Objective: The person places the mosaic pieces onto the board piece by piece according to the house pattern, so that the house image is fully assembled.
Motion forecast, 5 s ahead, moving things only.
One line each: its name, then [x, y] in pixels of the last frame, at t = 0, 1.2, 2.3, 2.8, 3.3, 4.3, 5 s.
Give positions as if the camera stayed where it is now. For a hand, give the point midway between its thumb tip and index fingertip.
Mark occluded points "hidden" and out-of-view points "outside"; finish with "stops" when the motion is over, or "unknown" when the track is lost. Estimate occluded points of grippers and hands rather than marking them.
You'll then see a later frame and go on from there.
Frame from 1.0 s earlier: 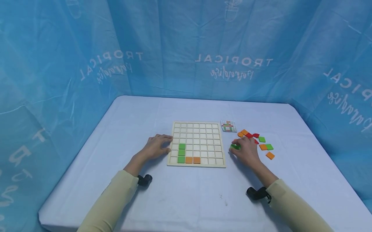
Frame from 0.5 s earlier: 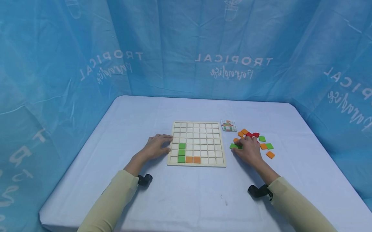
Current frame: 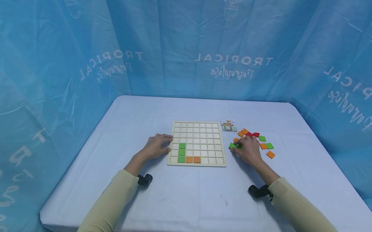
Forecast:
green square tile: [232, 146] [205, 159] stops
green square tile: [240, 148] [240, 148] [240, 150] [238, 152] [238, 152] [205, 152] [204, 153]
right hand: [228, 147] [201, 160] [232, 150] [234, 151] [234, 152] [201, 152] [201, 152]

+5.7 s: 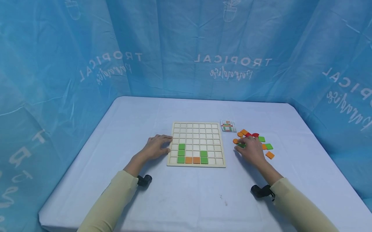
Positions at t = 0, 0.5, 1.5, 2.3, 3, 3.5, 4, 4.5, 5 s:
green square tile: [242, 145] [241, 144] [236, 148] [208, 147] [203, 147] stops
right hand: [232, 145] [238, 145] [232, 149] [206, 147] [199, 146] [199, 146] [207, 145] [236, 145] [246, 146]

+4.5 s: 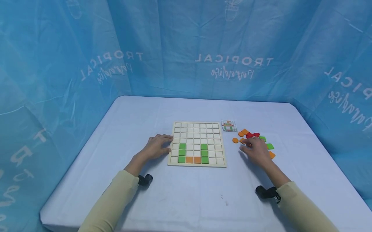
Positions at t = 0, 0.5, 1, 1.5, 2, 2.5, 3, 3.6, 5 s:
orange square tile: [250, 144] [250, 144] [249, 145] [236, 144] [197, 143] [185, 139] stops
right hand: [237, 145] [247, 146] [247, 146] [233, 145] [195, 143] [183, 140] [181, 140] [181, 139] [239, 141]

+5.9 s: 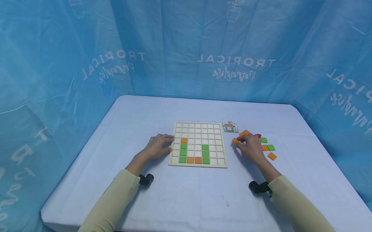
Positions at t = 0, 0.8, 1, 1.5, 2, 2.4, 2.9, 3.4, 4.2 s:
orange square tile: [235, 141] [195, 140] [193, 140] stops
right hand: [232, 141] [192, 140] [190, 140] [188, 140] [187, 140] [193, 138] [232, 142] [264, 154] [268, 156]

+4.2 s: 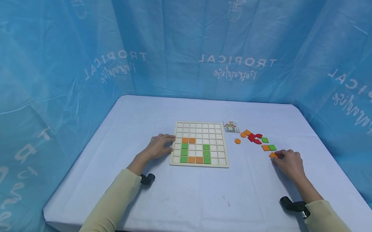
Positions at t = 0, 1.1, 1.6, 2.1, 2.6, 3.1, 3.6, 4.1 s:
orange square tile: [273, 155] [208, 140] [200, 139] stops
right hand: [269, 156] [203, 140] [195, 139] [195, 140] [197, 138] [223, 139] [255, 146] [260, 149]

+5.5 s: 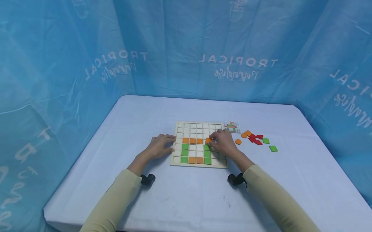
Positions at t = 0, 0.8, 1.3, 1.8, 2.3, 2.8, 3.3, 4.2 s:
red leaf-shaped tile: [260, 137] [260, 137] [260, 137] [260, 137] [260, 137] [260, 136] [260, 136] [207, 140]
right hand: [205, 141] [203, 141] [218, 139] [252, 140] [258, 138] [258, 138] [257, 138] [205, 140]

